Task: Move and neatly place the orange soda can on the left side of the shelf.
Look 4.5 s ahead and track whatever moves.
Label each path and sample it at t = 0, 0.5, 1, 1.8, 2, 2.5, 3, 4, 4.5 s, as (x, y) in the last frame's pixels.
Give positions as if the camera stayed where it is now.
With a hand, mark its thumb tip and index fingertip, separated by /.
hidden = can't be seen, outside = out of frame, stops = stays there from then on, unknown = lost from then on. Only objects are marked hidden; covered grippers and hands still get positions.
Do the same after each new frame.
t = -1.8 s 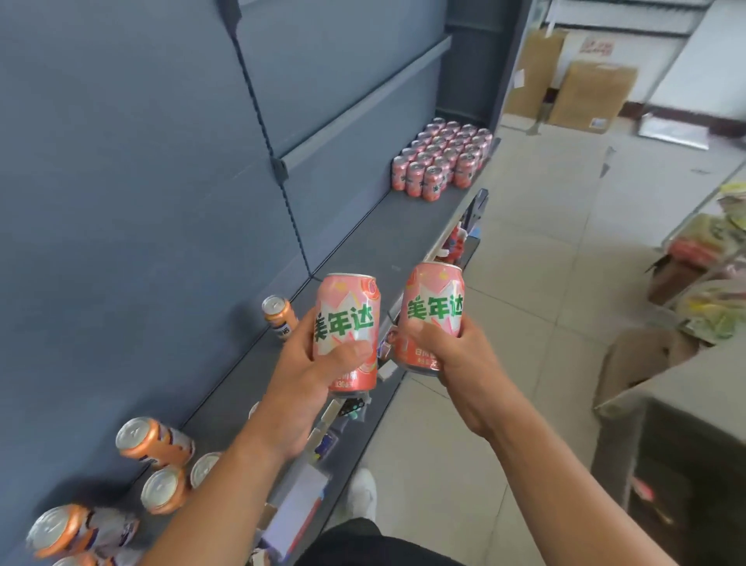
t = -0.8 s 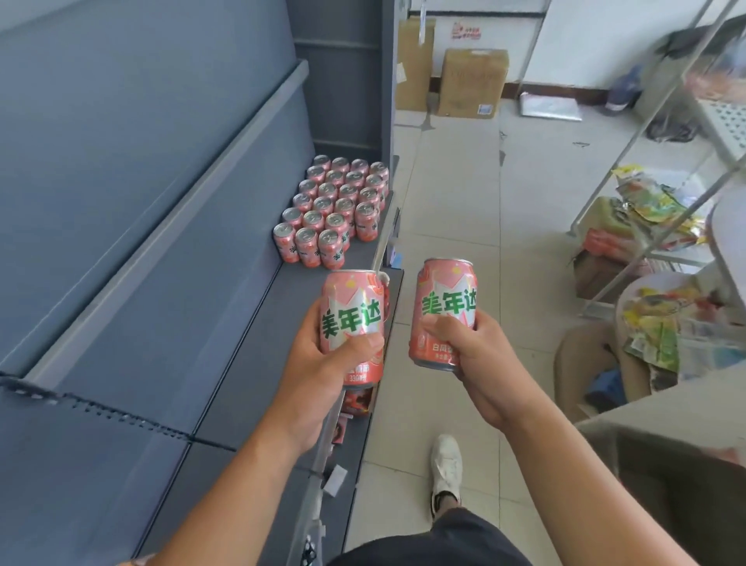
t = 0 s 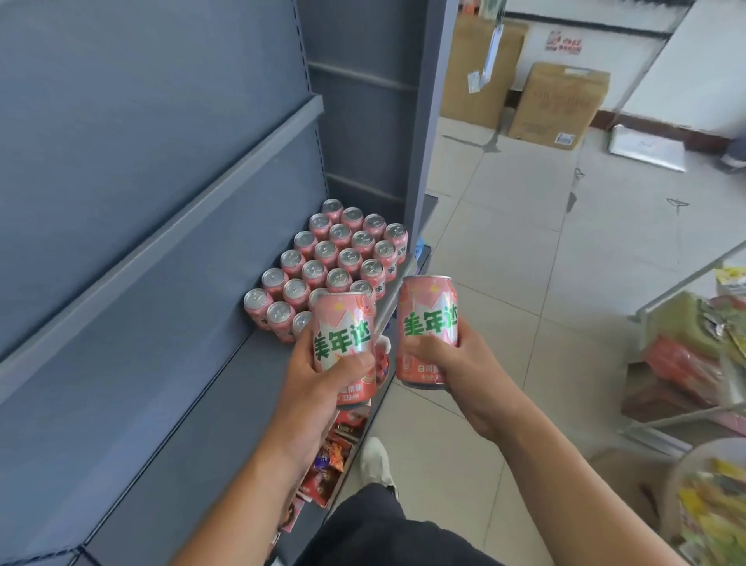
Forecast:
pink Mirinda can: (344, 347) (305, 291) (302, 300) (332, 348) (333, 354) (335, 351) stops
pink Mirinda can: (427, 330) (344, 229) (325, 228) (334, 279) (335, 289) (342, 311) stops
left hand: (381, 371)/(358, 319) (327, 280)/(299, 258) (322, 276)/(286, 269) (355, 327)/(318, 327) (351, 332)/(317, 335) (346, 335)/(317, 339) (350, 327)/(316, 339) (312, 326)/(277, 334) (264, 463)/(216, 490)
right hand: (405, 344)/(409, 317) (334, 250)/(333, 240) (324, 253)/(321, 238) (346, 304)/(324, 285) (348, 312)/(324, 290) (356, 325)/(338, 303) (358, 325)/(341, 302) (335, 297)/(316, 288) (270, 415)/(240, 402)

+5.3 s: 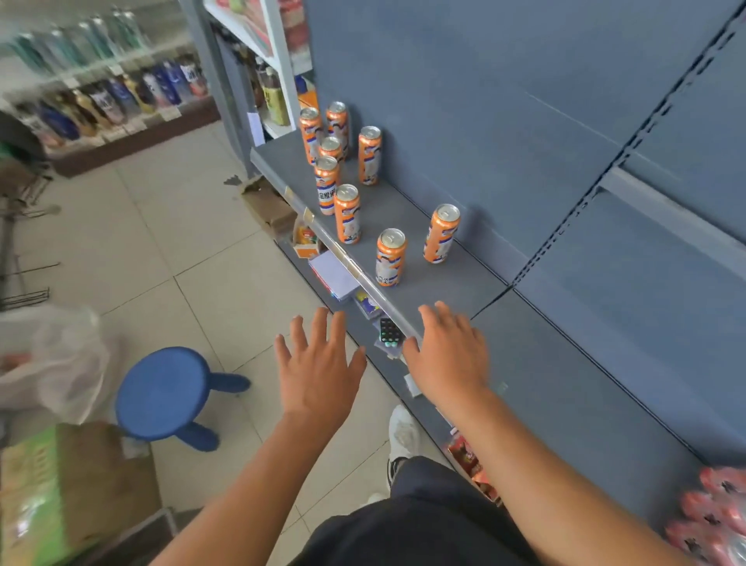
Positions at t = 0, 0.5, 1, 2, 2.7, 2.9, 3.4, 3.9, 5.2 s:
tall orange soda can: (347, 214) (347, 214) (347, 214) (347, 207) (363, 186) (370, 178) (402, 202) (469, 271) (742, 439)
tall orange soda can: (390, 257) (390, 257) (390, 257) (392, 259) (410, 244) (414, 240) (442, 242) (517, 355) outside
left hand: (363, 344)/(341, 314) (346, 239)/(327, 217) (347, 211)/(338, 193) (355, 218)/(350, 204) (369, 158)/(381, 184) (381, 152)/(390, 182) (414, 202)/(425, 202) (487, 277)/(497, 281) outside
right hand: (414, 333)/(423, 311) (390, 231)/(397, 226) (395, 210)/(414, 201) (370, 256)/(394, 249) (408, 229)/(410, 233) (418, 221)/(417, 227) (450, 214)/(441, 236) (534, 331)/(531, 338) outside

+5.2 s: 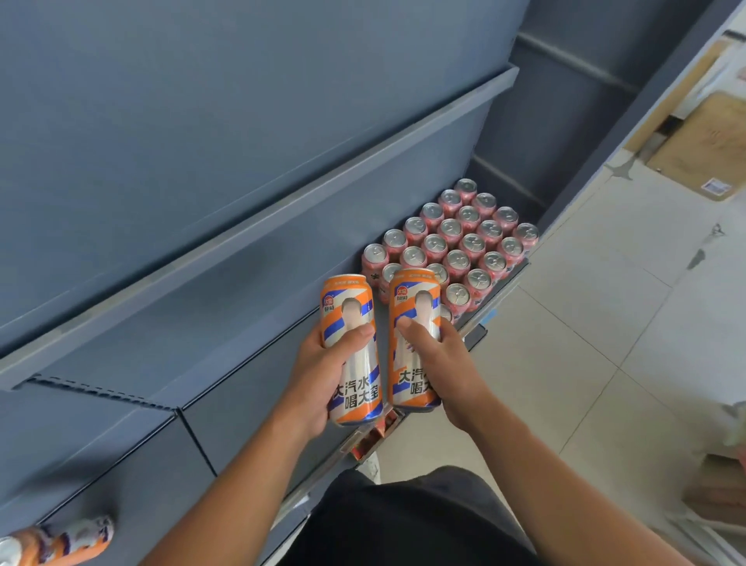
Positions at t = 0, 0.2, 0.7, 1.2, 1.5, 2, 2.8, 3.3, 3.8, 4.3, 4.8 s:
tall orange soda can: (351, 348) (334, 338) (329, 313) (330, 292) (322, 289) (324, 285) (322, 293) (329, 296) stops
tall orange soda can: (415, 338) (397, 320) (375, 277) (370, 257) (362, 251) (352, 262) (352, 272) stops
left hand: (374, 332)/(366, 320) (353, 314)/(345, 305) (348, 295)/(324, 280) (357, 282)/(321, 262) (351, 282)/(315, 263) (354, 273)/(329, 265) (352, 289)/(320, 283) (345, 306)/(325, 288) (342, 321)/(311, 312) (313, 489)/(278, 483) outside
right hand: (401, 318)/(405, 315) (380, 296)/(384, 295) (362, 282)/(357, 269) (362, 252)/(361, 223) (363, 259)/(354, 223) (357, 269)/(349, 244) (360, 275)/(354, 253) (378, 276)/(364, 260) (366, 289)/(345, 274) (331, 423)/(307, 406) outside

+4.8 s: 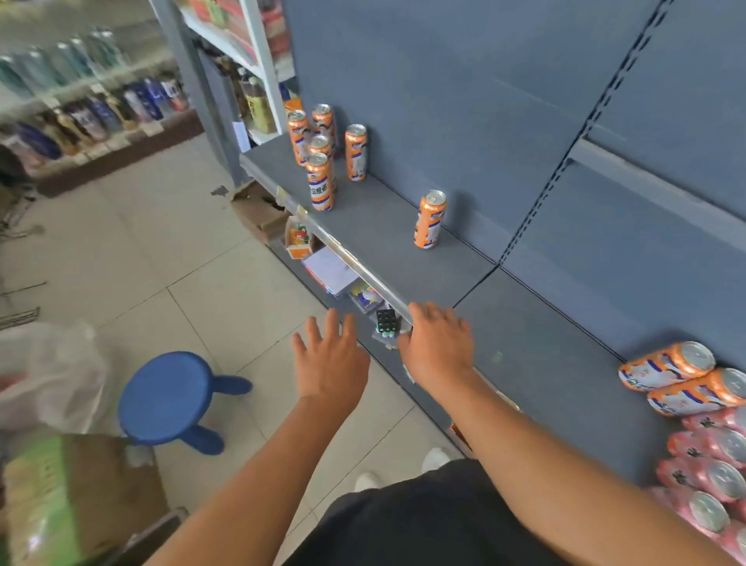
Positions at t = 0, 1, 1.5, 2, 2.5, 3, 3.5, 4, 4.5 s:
tall orange soda can: (319, 182) (319, 182) (319, 182) (317, 178) (320, 176) (362, 157) (372, 140) (365, 136) (383, 152)
tall orange soda can: (430, 219) (430, 219) (430, 219) (430, 219) (434, 218) (421, 199) (415, 169) (401, 165) (424, 198)
left hand: (361, 343)/(349, 312) (331, 193)/(321, 178) (336, 189)/(333, 173) (332, 178)/(313, 170) (334, 173)/(323, 163) (365, 137)/(364, 139) (372, 99)/(389, 120) (370, 100)/(381, 125) (387, 126)/(400, 142)
right hand: (407, 328)/(414, 312) (377, 202)/(378, 195) (393, 205)/(399, 205) (412, 213)/(429, 229) (413, 204)/(433, 211) (423, 171)/(430, 178) (446, 136)/(415, 137) (399, 126)/(400, 148) (420, 162)/(430, 178)

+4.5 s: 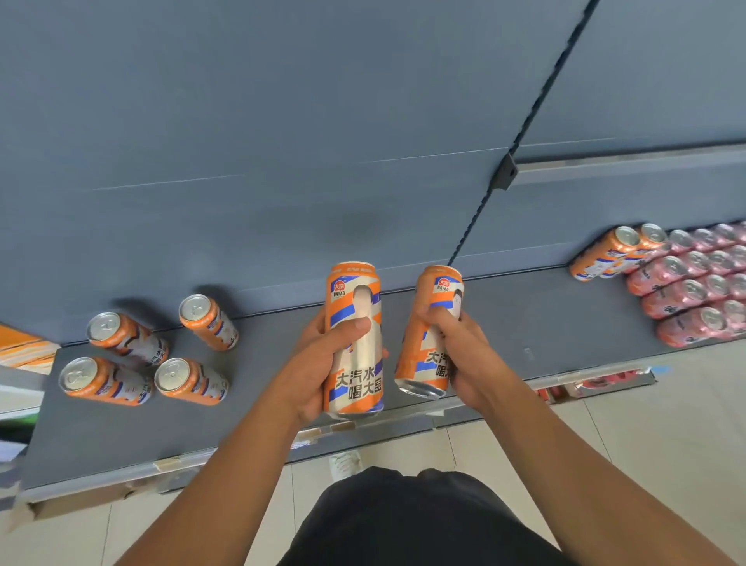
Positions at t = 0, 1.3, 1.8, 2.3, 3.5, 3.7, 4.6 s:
tall orange soda can: (353, 340) (736, 337) (731, 274) (674, 269) (595, 279) stops
tall orange soda can: (429, 331) outside outside outside (650, 263) (643, 268) (642, 272)
left hand: (368, 328)/(366, 314) outside outside (744, 251)/(717, 227) (648, 283)/(622, 259) (644, 284)/(622, 259) (673, 276)/(647, 255)
right hand: (414, 314)/(422, 311) outside outside outside (658, 271)/(663, 249) (650, 277)/(656, 252) (692, 269)/(690, 245)

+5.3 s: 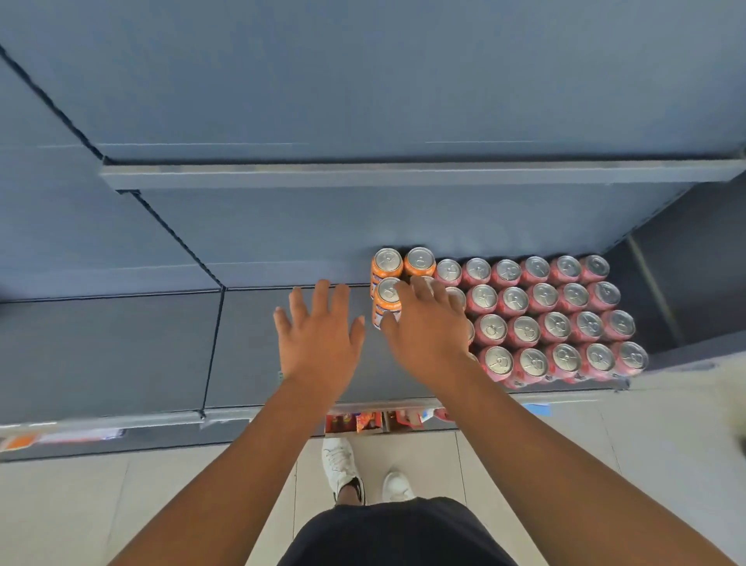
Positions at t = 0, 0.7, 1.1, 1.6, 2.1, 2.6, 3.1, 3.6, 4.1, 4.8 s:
left hand: (357, 317)/(337, 287) (190, 437)/(147, 423) outside outside outside outside outside outside outside outside
right hand: (389, 312)/(400, 286) (234, 397)/(236, 350) outside outside outside outside outside outside outside outside

